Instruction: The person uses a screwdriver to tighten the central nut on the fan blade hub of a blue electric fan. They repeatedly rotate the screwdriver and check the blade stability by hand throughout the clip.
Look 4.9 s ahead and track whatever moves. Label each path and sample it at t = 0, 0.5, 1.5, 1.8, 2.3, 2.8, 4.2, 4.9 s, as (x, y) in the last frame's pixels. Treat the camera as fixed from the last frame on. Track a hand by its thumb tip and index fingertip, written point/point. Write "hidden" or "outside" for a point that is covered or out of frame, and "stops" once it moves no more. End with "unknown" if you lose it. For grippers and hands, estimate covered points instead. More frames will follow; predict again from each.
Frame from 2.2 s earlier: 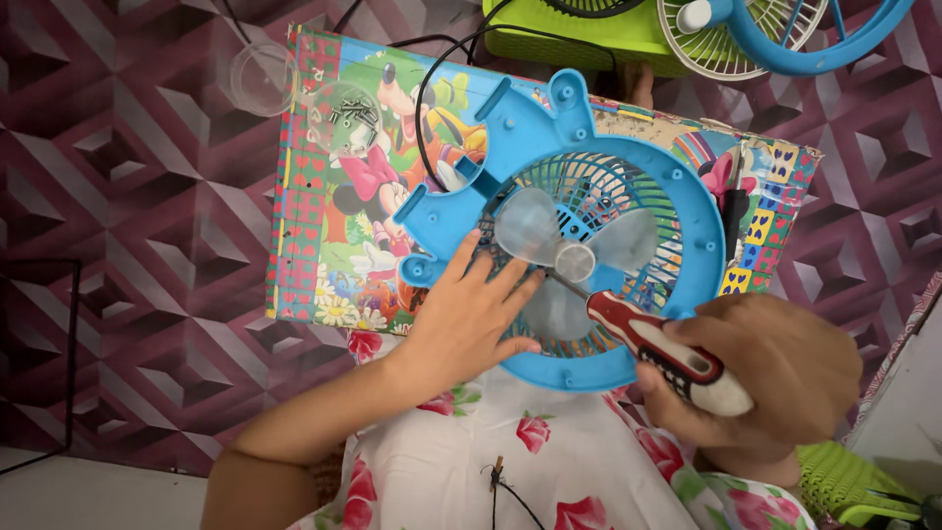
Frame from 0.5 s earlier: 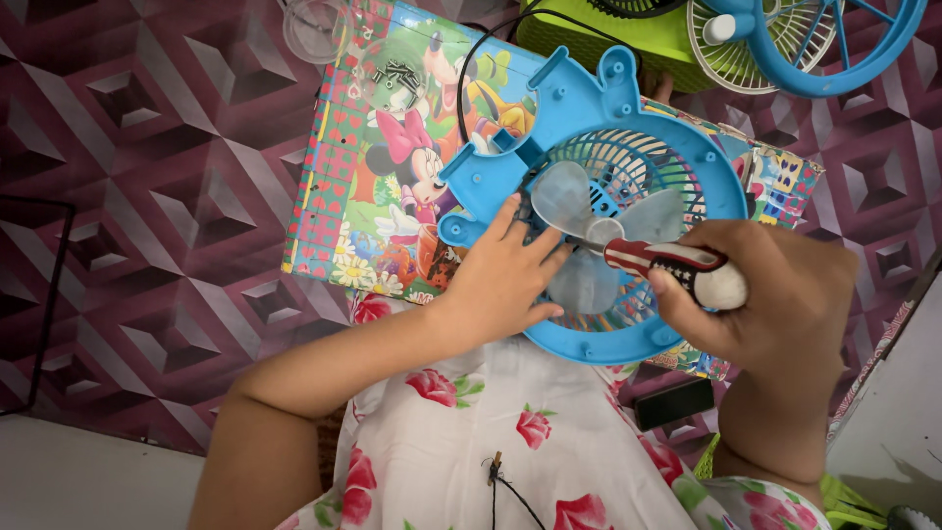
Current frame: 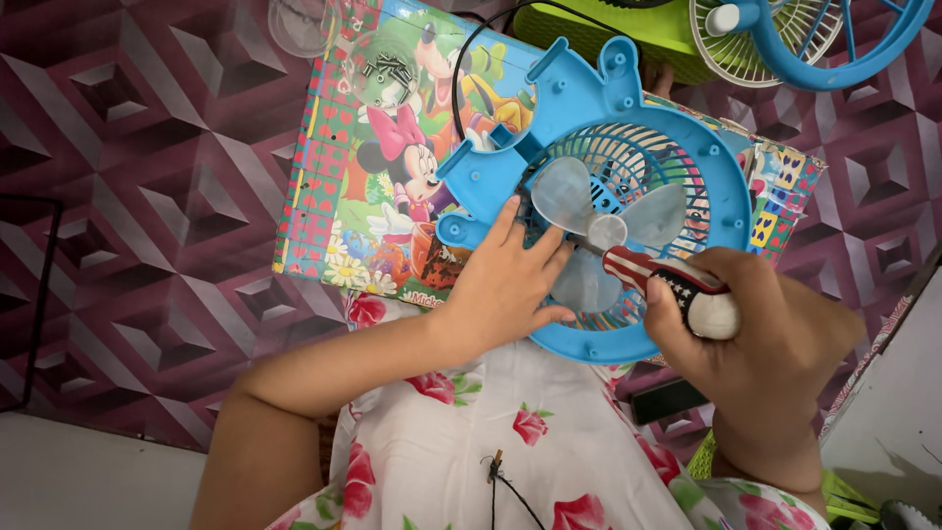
red and white flag-patterned screwdriver: (655, 277) (656, 267) (659, 276) (667, 272) (658, 282) (650, 275) (630, 250) (636, 254)
left hand: (570, 319)/(565, 240) (574, 316)/(567, 240) (573, 312)/(573, 241) (571, 312)/(575, 241) (566, 309)/(576, 239) (568, 292)/(588, 229) stops
right hand: (655, 270)/(702, 264) (658, 257)/(710, 249) (647, 267)/(697, 259) (659, 255)/(710, 254) (650, 314)/(679, 261) (664, 323)/(662, 266) (635, 270)/(645, 217) (624, 287)/(646, 230)

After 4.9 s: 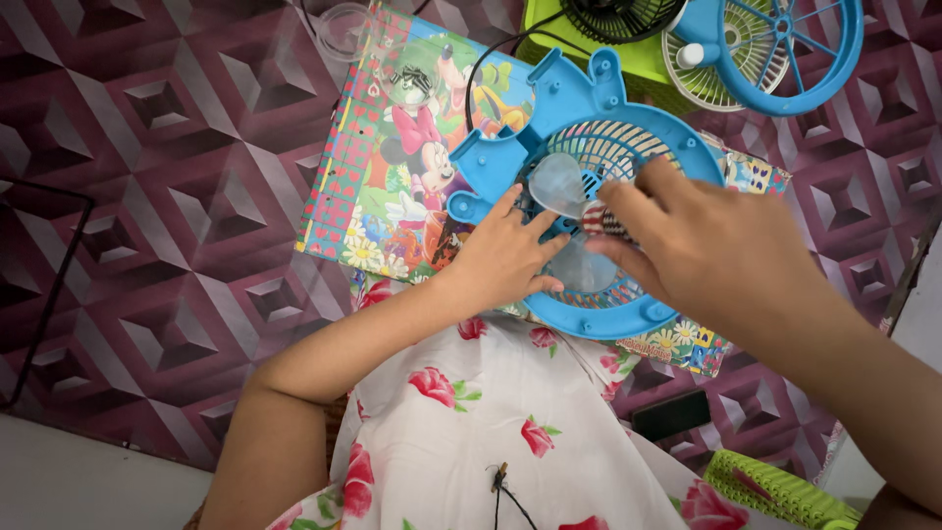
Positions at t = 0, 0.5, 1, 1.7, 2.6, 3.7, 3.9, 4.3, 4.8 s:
red and white flag-patterned screwdriver: (608, 219) (609, 230) (622, 234) (624, 234) (635, 234) (619, 230) (621, 239) (604, 228) (604, 219)
right hand: (600, 250)/(614, 199) (619, 250)/(602, 221) (630, 271)/(630, 211) (624, 264)/(639, 226) (626, 247)/(656, 216) (626, 276)/(618, 235) (616, 264)/(646, 238) (643, 272)/(608, 235) (604, 258)/(602, 217)

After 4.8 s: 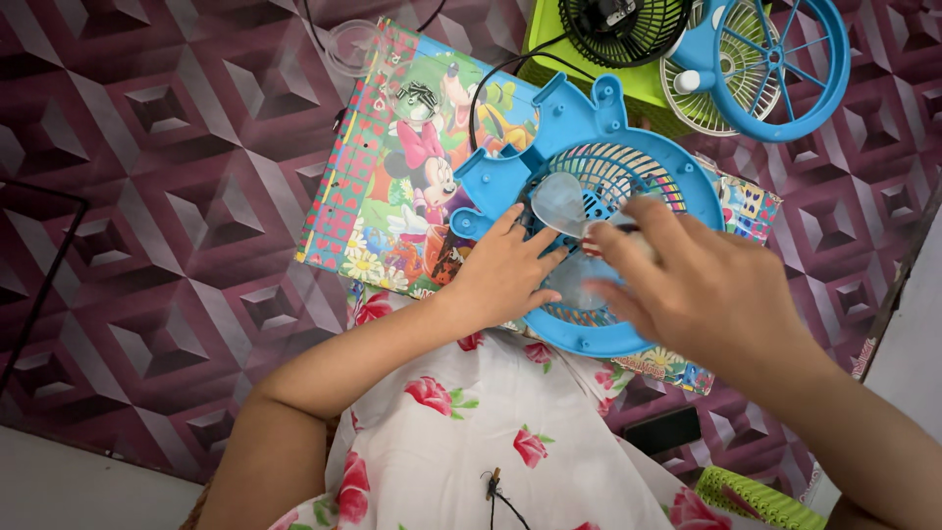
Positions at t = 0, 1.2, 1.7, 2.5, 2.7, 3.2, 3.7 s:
red and white flag-patterned screwdriver: (603, 240) (615, 249) (615, 249) (625, 249) (625, 249) (622, 249) (626, 239)
right hand: (602, 278)/(602, 238) (614, 269)/(620, 225) (626, 278)/(623, 234) (619, 270)/(621, 220) (620, 269)/(634, 214) (625, 282)/(629, 227) (622, 261)/(637, 222)

